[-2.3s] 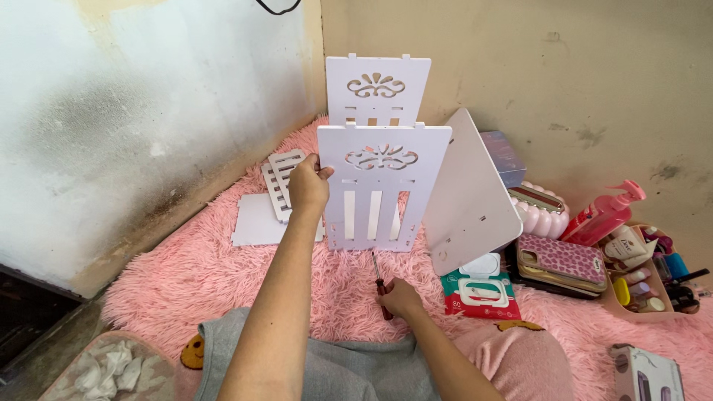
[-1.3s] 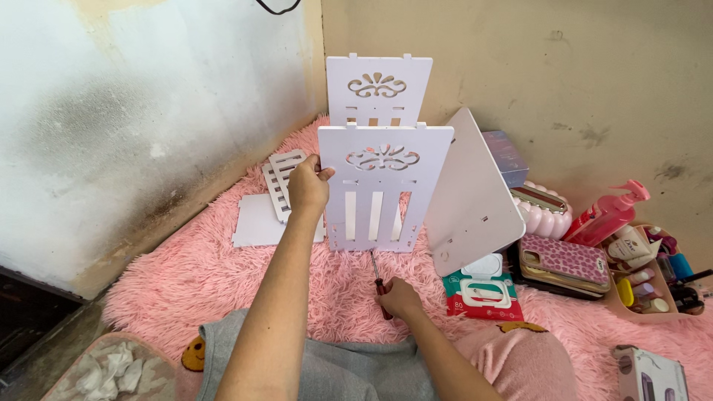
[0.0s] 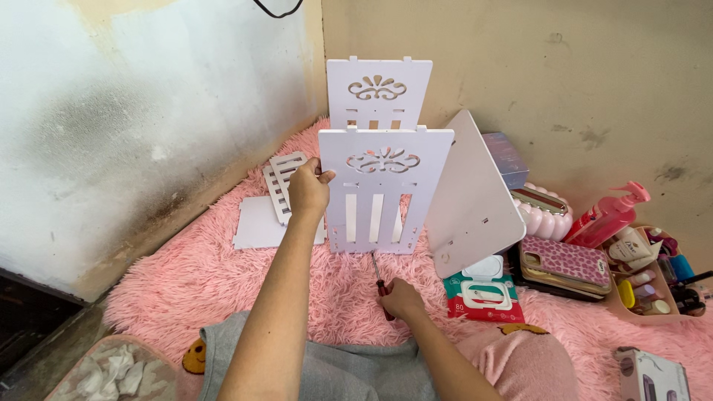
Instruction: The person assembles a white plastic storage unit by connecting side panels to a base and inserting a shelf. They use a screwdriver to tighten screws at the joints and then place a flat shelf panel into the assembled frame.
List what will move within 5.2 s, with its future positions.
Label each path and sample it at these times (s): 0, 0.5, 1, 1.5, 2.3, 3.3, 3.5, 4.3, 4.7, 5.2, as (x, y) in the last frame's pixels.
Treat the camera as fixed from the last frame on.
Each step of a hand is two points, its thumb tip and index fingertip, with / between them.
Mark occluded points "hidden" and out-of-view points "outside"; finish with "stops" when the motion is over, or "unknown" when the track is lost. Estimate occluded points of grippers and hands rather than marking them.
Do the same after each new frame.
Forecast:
right hand: (377, 300)/(390, 293) (376, 301)/(389, 294) (377, 302)/(391, 293) (377, 299)/(390, 294) (378, 291)/(378, 294) (373, 286)/(374, 295) (379, 283)/(377, 294) (385, 281)/(377, 293) (377, 282)/(377, 292) (383, 281)/(377, 292)

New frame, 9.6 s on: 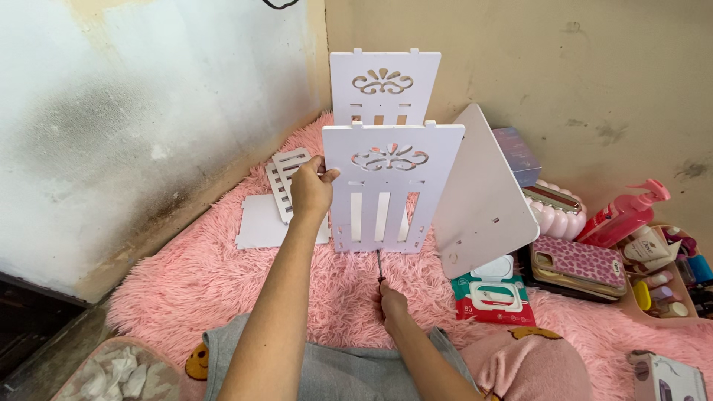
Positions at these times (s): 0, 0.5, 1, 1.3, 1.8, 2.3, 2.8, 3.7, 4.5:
red-handled screwdriver: (382, 282) (383, 281) (383, 280) (382, 282) (384, 280) (384, 280) (383, 278) (386, 281) (439, 276)
right hand: (384, 281)/(375, 292) (388, 279)/(375, 288) (381, 277)/(376, 291) (383, 282)/(375, 289) (379, 280)/(379, 291) (391, 277)/(377, 289) (378, 277)/(382, 286) (392, 281)/(380, 292) (437, 281)/(446, 284)

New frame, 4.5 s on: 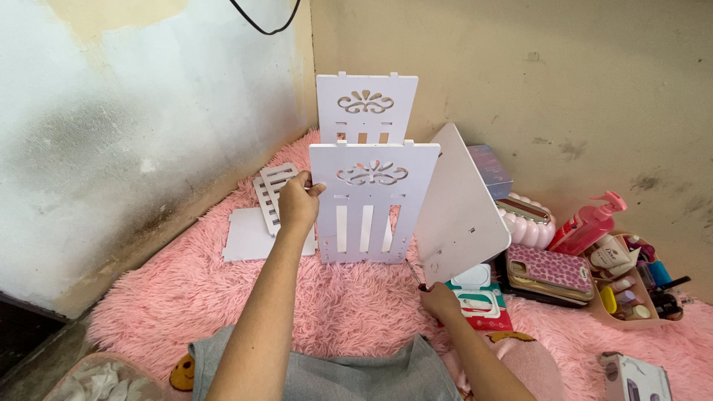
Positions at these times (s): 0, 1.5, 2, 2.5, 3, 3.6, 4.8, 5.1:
white storage unit frame with ornate side panels: (369, 187) (368, 186) (370, 193) (369, 197) (376, 198) (378, 198) (348, 225) (351, 225)
left hand: (322, 186)/(316, 183) (304, 241)/(307, 235) (321, 243)/(323, 244) (327, 238)/(334, 242) (336, 247)/(335, 245) (344, 248)/(340, 243) (359, 277)/(345, 276) (369, 274)/(352, 273)
right hand: (421, 291)/(430, 295) (392, 241)/(415, 227) (390, 241)/(412, 234) (394, 237)/(409, 234) (400, 234)/(415, 228) (413, 233)/(428, 222) (413, 196)/(406, 186) (411, 187)/(404, 180)

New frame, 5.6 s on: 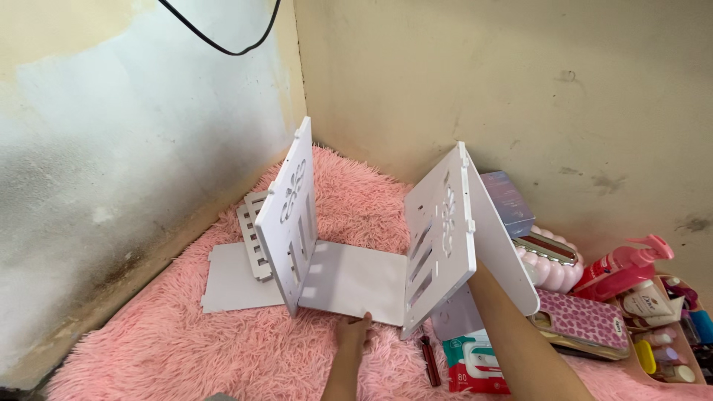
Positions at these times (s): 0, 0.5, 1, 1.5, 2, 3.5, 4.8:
white storage unit frame with ornate side panels: (356, 264) (359, 275) (359, 295) (363, 282) (366, 282) (356, 270) (356, 270)
flat white shelf panel: (247, 278) (247, 278) (247, 278) (247, 278) (247, 278) (264, 276) (236, 293)
left hand: (369, 315)/(364, 316) (318, 304)/(280, 307) (298, 272)/(293, 267) (308, 273)/(301, 264) (311, 295)/(301, 264) (269, 301)/(257, 299) (222, 299)/(220, 305)
right hand: (432, 235)/(426, 225) (426, 307)/(425, 277) (410, 299)/(421, 275) (425, 280)/(427, 268) (422, 281)/(437, 259) (288, 321)/(306, 302) (289, 335)/(303, 312)

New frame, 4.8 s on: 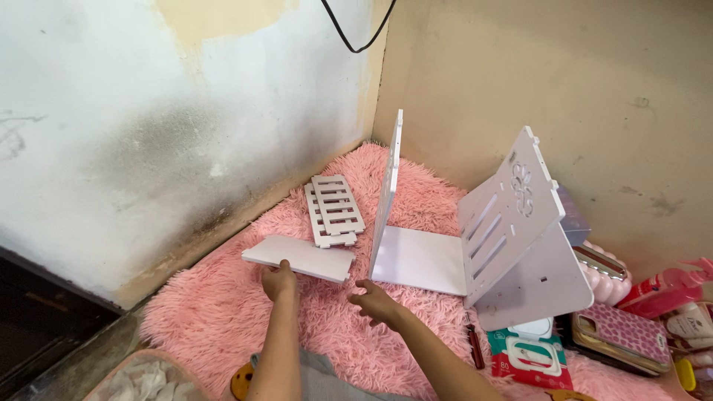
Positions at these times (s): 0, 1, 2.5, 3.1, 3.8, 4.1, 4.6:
white storage unit frame with ornate side panels: (424, 245) (424, 245) (424, 245) (424, 245) (424, 245) (452, 222) (452, 220)
flat white shelf panel: (300, 257) (341, 314) (433, 287) (458, 290) (469, 279) (466, 270) (466, 269)
left hand: (286, 261)/(282, 266) (290, 286)/(295, 292) (369, 268)/(375, 263) (383, 253)/(393, 256) (389, 224)/(364, 212) (385, 216)/(376, 212) (383, 217)/(375, 213)
right hand: (349, 297)/(358, 283) (399, 288)/(394, 293) (474, 287)/(464, 278) (503, 303)/(485, 292) (510, 296)/(490, 287) (510, 288)/(492, 273) (515, 284)/(499, 271)

